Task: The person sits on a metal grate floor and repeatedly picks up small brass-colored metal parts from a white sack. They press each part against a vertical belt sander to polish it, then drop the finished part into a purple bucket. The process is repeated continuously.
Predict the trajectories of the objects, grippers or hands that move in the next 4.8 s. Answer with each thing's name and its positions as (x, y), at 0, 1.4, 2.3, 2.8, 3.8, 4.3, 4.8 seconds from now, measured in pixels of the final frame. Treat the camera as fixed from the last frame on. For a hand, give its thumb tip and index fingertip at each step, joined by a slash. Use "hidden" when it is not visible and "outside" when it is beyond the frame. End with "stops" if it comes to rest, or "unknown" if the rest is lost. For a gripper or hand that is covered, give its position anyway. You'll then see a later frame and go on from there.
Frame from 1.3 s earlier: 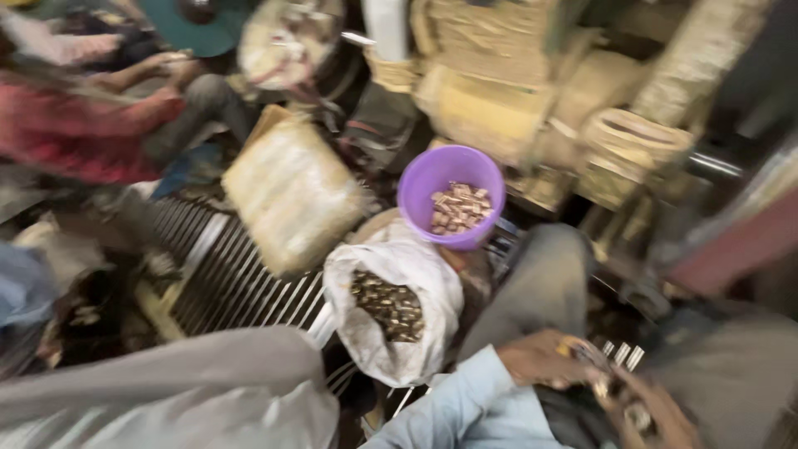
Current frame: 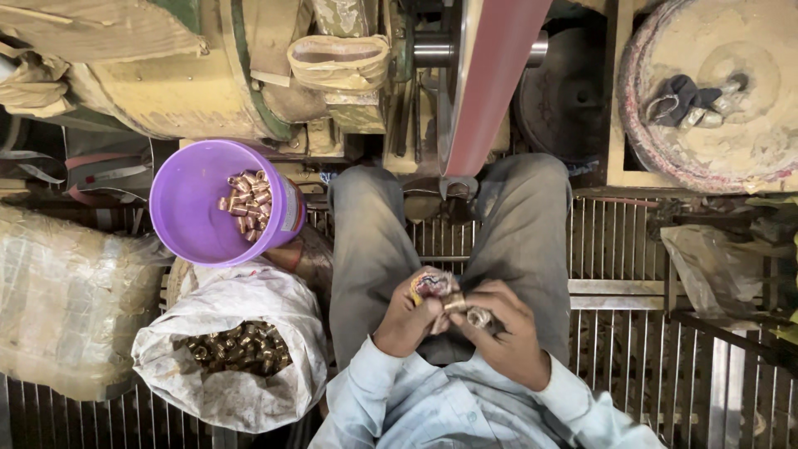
tape-wrapped holder rod: (480, 318) (433, 271) (430, 261) (429, 257) (452, 261) (474, 273) (486, 195)
small brass fitting: (454, 303) (421, 263) (420, 250) (419, 249) (430, 258) (450, 271) (464, 193)
left hand: (445, 299)/(450, 290) (422, 261)/(434, 257) (416, 240)/(424, 247) (410, 238)/(418, 235) (389, 252)/(405, 242) (455, 286)/(461, 265) (468, 205)/(479, 199)
right hand: (456, 317)/(462, 298) (445, 282)/(440, 259) (435, 244)/(430, 269) (427, 270)/(441, 256) (458, 262)/(460, 261) (480, 285)/(479, 259) (490, 201)/(489, 185)

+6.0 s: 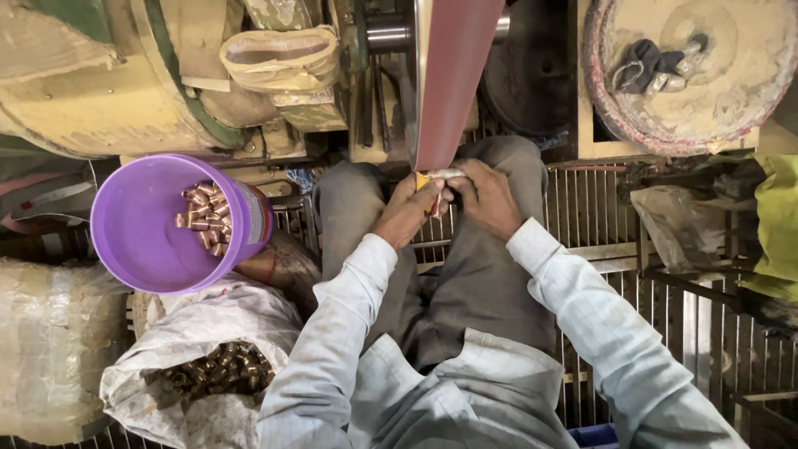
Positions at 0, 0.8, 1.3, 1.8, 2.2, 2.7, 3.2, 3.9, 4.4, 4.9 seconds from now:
tape-wrapped holder rod: (451, 173) (448, 174) (451, 190) (449, 175) stops
left hand: (439, 179)/(449, 176) (435, 182)/(446, 178) (444, 199)/(443, 185) (439, 184)/(445, 178) (438, 176)/(442, 177) stops
right hand: (457, 176)/(453, 167) (455, 179)/(450, 166) (463, 177)/(466, 202) (455, 175)/(452, 170) (449, 166)/(449, 170) (447, 163)/(448, 178) (452, 169)/(449, 168) (455, 176)/(453, 159) (451, 172)/(448, 165) (453, 163)/(454, 183)

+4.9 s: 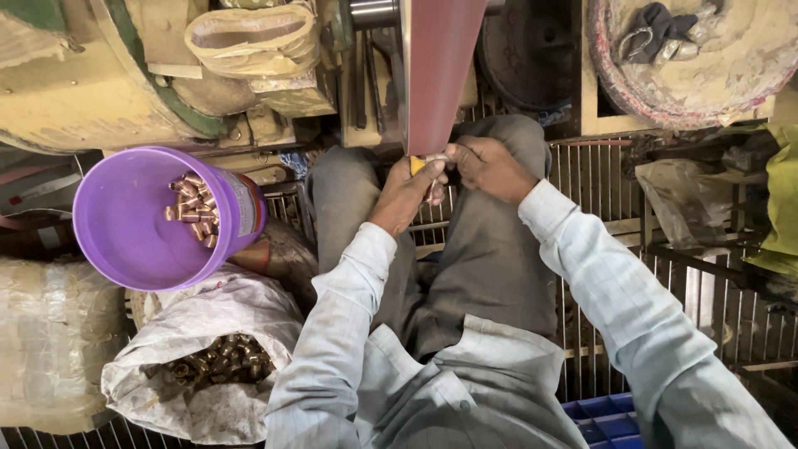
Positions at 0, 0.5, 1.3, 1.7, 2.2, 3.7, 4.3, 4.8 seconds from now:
tape-wrapped holder rod: (443, 157) (451, 161) (448, 152) (448, 153) (446, 155) (448, 188) (443, 156) (425, 271)
small brass fitting: (426, 157) (429, 161) (427, 153) (427, 155) (429, 156) (427, 188) (423, 157) (405, 256)
left hand: (441, 161)/(446, 163) (442, 169)/(445, 162) (441, 159)/(448, 158) (441, 159)/(445, 162) (443, 159)/(447, 165) (441, 199)/(443, 181) (439, 163)/(449, 162) (408, 251)/(409, 231)
right hand: (451, 147)/(453, 168) (458, 146)/(459, 171) (461, 158)/(453, 142) (457, 156)/(454, 148) (453, 146)/(459, 169) (462, 196)/(455, 173) (455, 157)/(455, 154) (429, 265)/(424, 289)

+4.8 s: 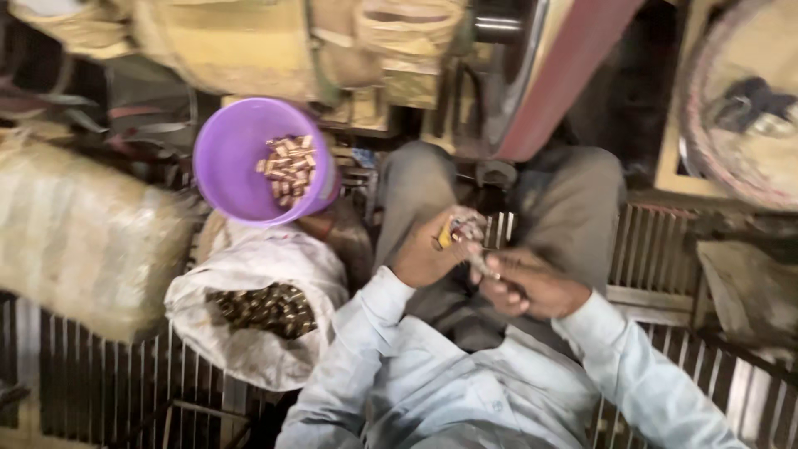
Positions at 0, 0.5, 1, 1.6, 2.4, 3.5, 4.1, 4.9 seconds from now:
tape-wrapped holder rod: (484, 266) (408, 288) (389, 261) (442, 270) (412, 290) (452, 276) (456, 267) (458, 262)
small brass fitting: (469, 247) (392, 272) (261, 180) hidden hidden hidden hidden hidden
small brass fitting: hidden hidden hidden hidden (282, 287) (434, 269) (436, 259) (446, 257)
left hand: (475, 242)/(479, 224) (409, 259)/(407, 266) (261, 186)/(266, 194) (265, 285)/(271, 283) (285, 291)/(291, 283) (434, 275)/(440, 262) (421, 254)/(439, 246) (442, 246)/(449, 258)
right hand: (490, 260)/(478, 282) (400, 302)/(409, 295) (392, 279)/(391, 256) (435, 282)/(437, 262) (412, 299)/(407, 273) (460, 294)/(460, 268) (456, 281)/(460, 257) (457, 266)/(456, 271)

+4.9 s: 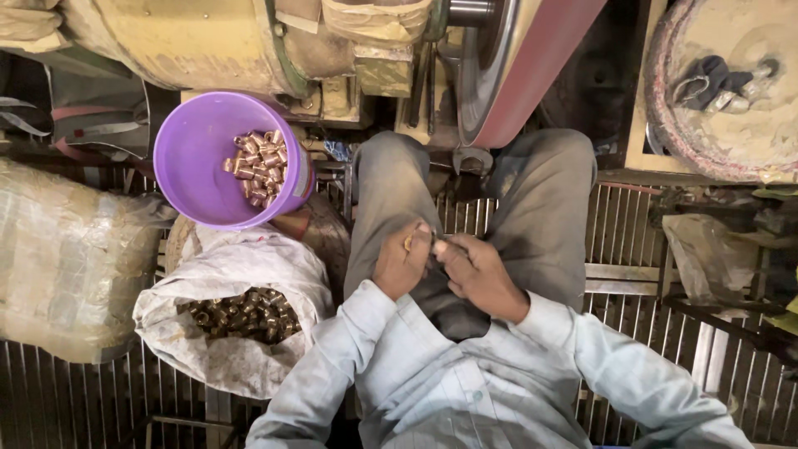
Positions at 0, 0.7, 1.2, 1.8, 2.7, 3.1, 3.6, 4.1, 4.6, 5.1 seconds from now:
tape-wrapped holder rod: (443, 247) (483, 257) (500, 188) (500, 152) (498, 153) (490, 156) (502, 169) (502, 150) (496, 151) (495, 149)
small brass fitting: (430, 242) (461, 255) (477, 184) (479, 149) (476, 151) (474, 153) (481, 165) (478, 147) stops
left hand: (427, 231)/(434, 243) (447, 266)/(448, 237) (474, 197)/(479, 184) (480, 159)/(486, 161) (480, 160)/(487, 160) (479, 160)/(485, 161) (481, 172)/(487, 161) (482, 156)/(487, 157) stops
right hand: (443, 250)/(441, 256) (485, 272)/(487, 244) (502, 197)/(501, 176) (507, 160)/(505, 147) (505, 160)/(504, 145) (498, 152)/(499, 162) (509, 172)/(505, 163) (508, 155)/(505, 146) stops

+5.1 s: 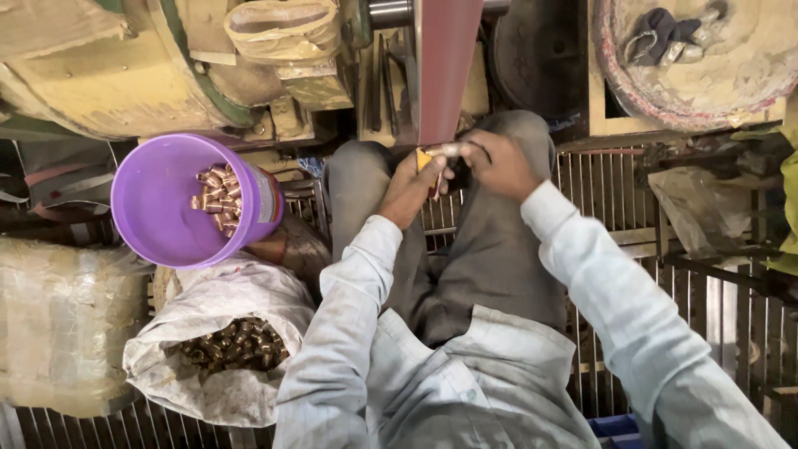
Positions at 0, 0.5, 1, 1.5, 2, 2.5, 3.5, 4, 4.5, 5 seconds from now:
tape-wrapped holder rod: (451, 150) (454, 151) (451, 156) (455, 156) (462, 156) (453, 164) (451, 153) (451, 152) (451, 190) (398, 293)
small brass fitting: (431, 151) (433, 153) (433, 156) (436, 157) (434, 156) (432, 163) (431, 154) (430, 153) (424, 186) (381, 290)
left hand: (441, 159)/(450, 155) (440, 160)/(448, 158) (442, 161)/(450, 159) (442, 162)/(448, 161) (444, 167)/(448, 162) (442, 177)/(445, 159) (440, 161)/(445, 159) (440, 159)/(444, 159) (434, 201)/(433, 180) (371, 287)/(380, 272)
right hand: (464, 148)/(459, 148) (462, 154)/(457, 141) (459, 148)/(463, 162) (464, 141)/(456, 163) (461, 144)/(475, 172) (467, 172)/(462, 151) (462, 147)/(463, 147) (460, 137)/(463, 165) (462, 174)/(476, 205) (406, 296)/(420, 313)

